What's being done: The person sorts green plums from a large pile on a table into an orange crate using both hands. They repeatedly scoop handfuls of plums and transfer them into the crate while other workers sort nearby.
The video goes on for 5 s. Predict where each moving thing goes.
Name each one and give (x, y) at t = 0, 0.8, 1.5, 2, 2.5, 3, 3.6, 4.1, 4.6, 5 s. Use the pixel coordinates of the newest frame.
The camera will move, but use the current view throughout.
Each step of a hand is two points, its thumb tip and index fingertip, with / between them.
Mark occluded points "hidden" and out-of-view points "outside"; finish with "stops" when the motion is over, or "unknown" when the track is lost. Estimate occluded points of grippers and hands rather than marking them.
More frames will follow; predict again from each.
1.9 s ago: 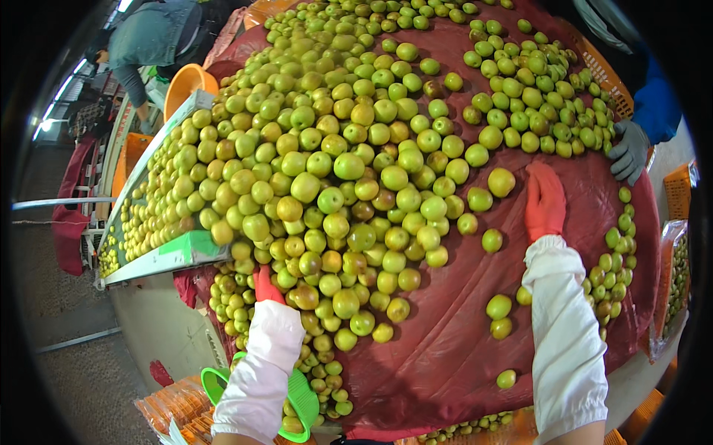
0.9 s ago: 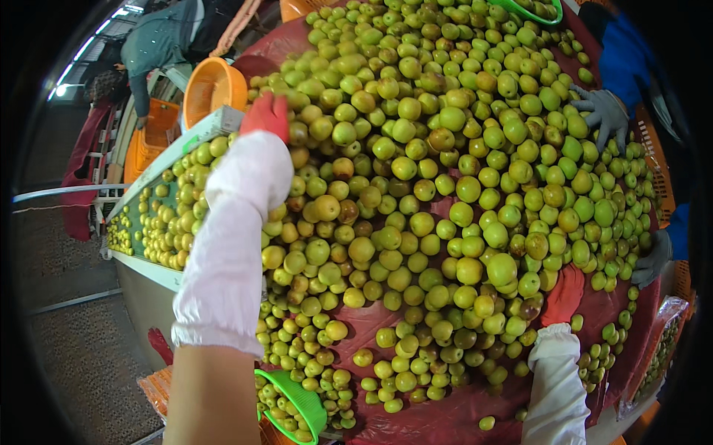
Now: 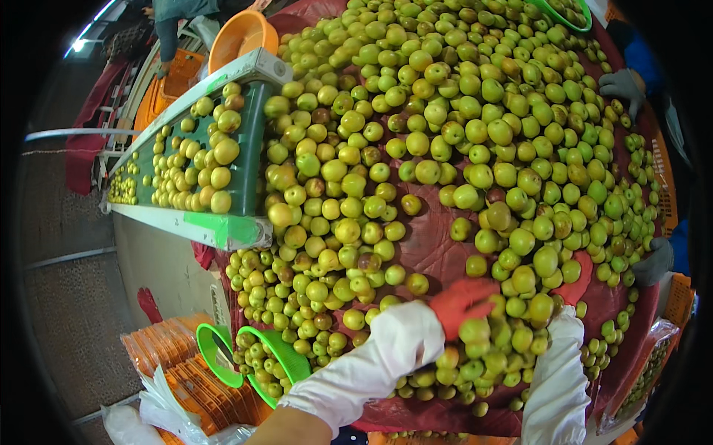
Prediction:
pile of green plums: (490, 228) (483, 226) (520, 259) (451, 278) (468, 238) (499, 244) (503, 298) (472, 274) (469, 334) (459, 350)
left hand: (485, 308)/(495, 288) (302, 187)/(322, 176) (529, 217)/(539, 193) (303, 262)/(290, 253) (301, 112)/(324, 104) (496, 145)/(503, 134) (406, 318)/(412, 294) (379, 143)/(380, 127) (495, 275)/(507, 263) (450, 360)/(468, 331)
right hand: (555, 265)/(575, 248) (554, 269)/(568, 257) (560, 269)/(572, 254) (564, 269)/(575, 256) (561, 267)/(573, 252) (561, 266)/(573, 251) (570, 265)/(580, 250) (566, 249)/(576, 232) (559, 257)/(553, 234) (521, 341)/(520, 314)

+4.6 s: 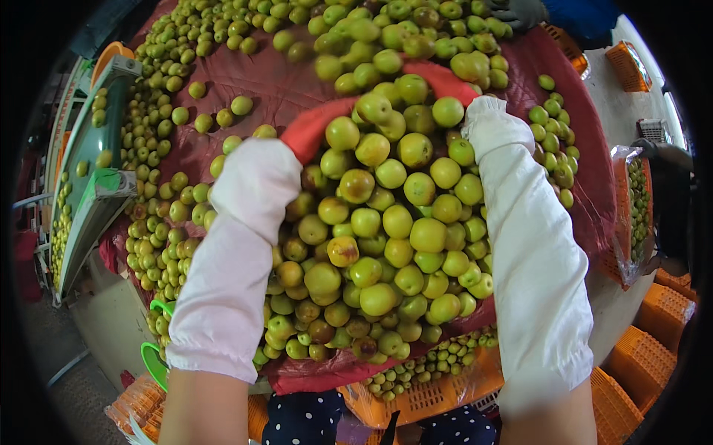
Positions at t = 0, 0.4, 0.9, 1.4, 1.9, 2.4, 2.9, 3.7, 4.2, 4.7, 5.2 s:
pile of green plums: (384, 222) (388, 257) (364, 248) stops
small brownish plum: hidden hidden hidden hidden hidden hidden (434, 381) (414, 405) (480, 437) outside hidden
green plum: hidden hidden hidden hidden hidden hidden hidden (398, 386) (408, 394) outside (476, 420)
left hand: (336, 109)/(354, 104) (347, 233)/(356, 194) (295, 328)/(286, 297) (296, 328)/(291, 308) (292, 320)/(285, 299) (348, 345)/(343, 323) (334, 324)/(330, 296) (401, 390)/(403, 383) (404, 392)/(420, 398) (405, 372)/(408, 356) (378, 283)/(368, 249)
right hand: (404, 66)/(392, 59) (423, 165)/(403, 142) (492, 371)/(497, 348) (439, 425)/(444, 405) (419, 387)/(421, 367) (406, 381)/(406, 359) (439, 376)/(430, 370) (412, 408)/(407, 381) (402, 407)/(403, 379) outside/(546, 444) (496, 418)/(489, 401)

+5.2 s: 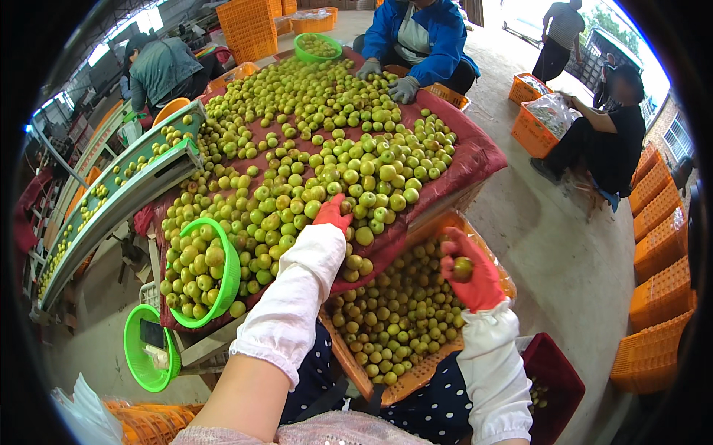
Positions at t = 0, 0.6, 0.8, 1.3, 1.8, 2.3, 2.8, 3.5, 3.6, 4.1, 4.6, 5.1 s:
green plum: (462, 268) (414, 252) (413, 259) (413, 225) (398, 233) hidden hidden hidden hidden hidden hidden hidden
handful of yellow-green plums: hidden (372, 219) (376, 225) (377, 250) (390, 256) (386, 239) (341, 219) (369, 244) (376, 240) (309, 242) (194, 272) hidden
left hand: (351, 216)/(342, 195) (382, 223)/(383, 211) (390, 232)/(389, 228) (372, 230)/(386, 237) (386, 223)/(399, 222) (386, 214)/(404, 210) (326, 190)/(345, 185) (359, 217)/(387, 205) (355, 215)/(380, 207) (264, 233)/(282, 220) (171, 272)/(178, 254) (191, 265)/(178, 256)
right hand: (468, 239)/(453, 233) (419, 242)/(408, 239) (408, 248)/(400, 248) (423, 204)/(403, 207) (402, 222)/(392, 209) (388, 180)/(395, 170) (360, 249)/(355, 244) (388, 216)/(395, 201) (406, 214)/(410, 201) (507, 273)/(492, 270) (485, 269)/(466, 274) (475, 270)/(459, 275)

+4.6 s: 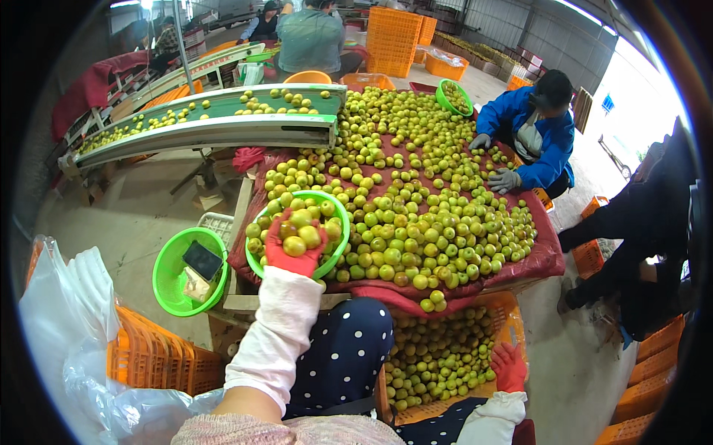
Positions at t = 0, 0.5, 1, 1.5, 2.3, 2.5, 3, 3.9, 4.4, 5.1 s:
pile of green plums: (429, 239) (429, 239) (429, 239) (429, 239) (429, 239) (429, 239) (429, 239) (445, 237) (448, 248) (468, 243)
left hand: (276, 219)/(290, 208) (281, 223)/(270, 209) (264, 225)/(261, 213) (312, 206)/(312, 193) (417, 272)/(415, 258) (423, 280)/(426, 259) (399, 238)/(387, 223) (431, 229)/(421, 215) (450, 235)/(451, 248) (471, 277)/(475, 287)
right hand: (521, 344)/(502, 343) (515, 341)/(497, 342) (512, 340)/(495, 342) (505, 340)/(489, 341) (494, 320)/(482, 320) (467, 308)/(462, 303) (465, 299)/(451, 303) (489, 295)/(472, 295) (493, 294)/(476, 296) (487, 290)/(463, 292)

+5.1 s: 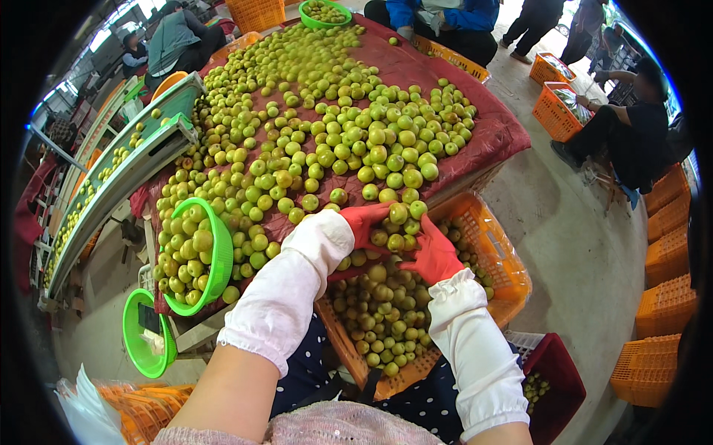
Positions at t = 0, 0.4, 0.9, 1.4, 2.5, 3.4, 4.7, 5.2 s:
pile of green plums: (379, 161) (376, 145) (400, 154) (390, 179) (346, 180) (373, 140) stops
left hand: (391, 206)/(408, 213) (383, 211)/(391, 216) (389, 115)/(372, 104) (398, 190)/(400, 180) (310, 175)/(316, 167) (389, 281)/(376, 262) (435, 326)/(441, 302) (428, 259)/(429, 246)
right hand: (424, 212)/(402, 221) (434, 209)/(415, 222) (442, 210)/(424, 219) (442, 204)/(423, 205) (441, 213)/(418, 221) (518, 218)/(487, 216) (575, 259)/(540, 248) (575, 259)/(538, 249)

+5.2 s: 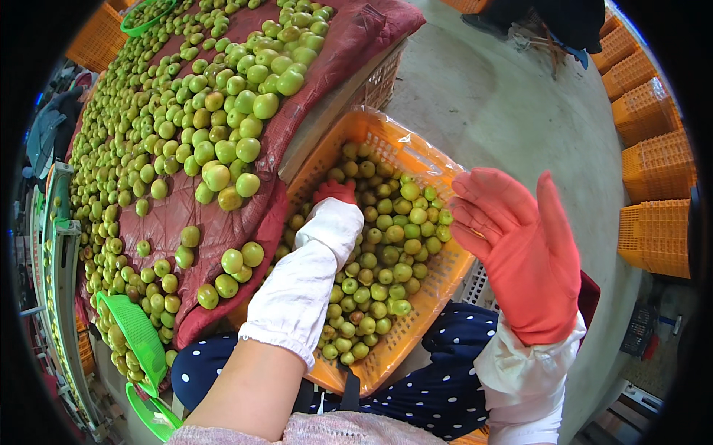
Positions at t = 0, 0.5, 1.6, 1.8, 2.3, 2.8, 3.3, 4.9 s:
green plum: hidden hidden (382, 260) (376, 279) (395, 301) (553, 409) hidden hidden
left hand: (353, 205)/(347, 189) (354, 216)/(351, 199) (383, 263)/(368, 201) (386, 277)/(360, 201) (405, 295)/(381, 219) (486, 316)/(492, 268) (235, 243)/(231, 230) (302, 145)/(296, 112)
right hand: (555, 175)/(477, 175) (525, 168)/(461, 174) (472, 165)/(431, 175) (425, 208)/(401, 202) (415, 214)/(394, 210) (439, 206)/(421, 196) (451, 202)/(423, 191) (325, 199)/(320, 189)

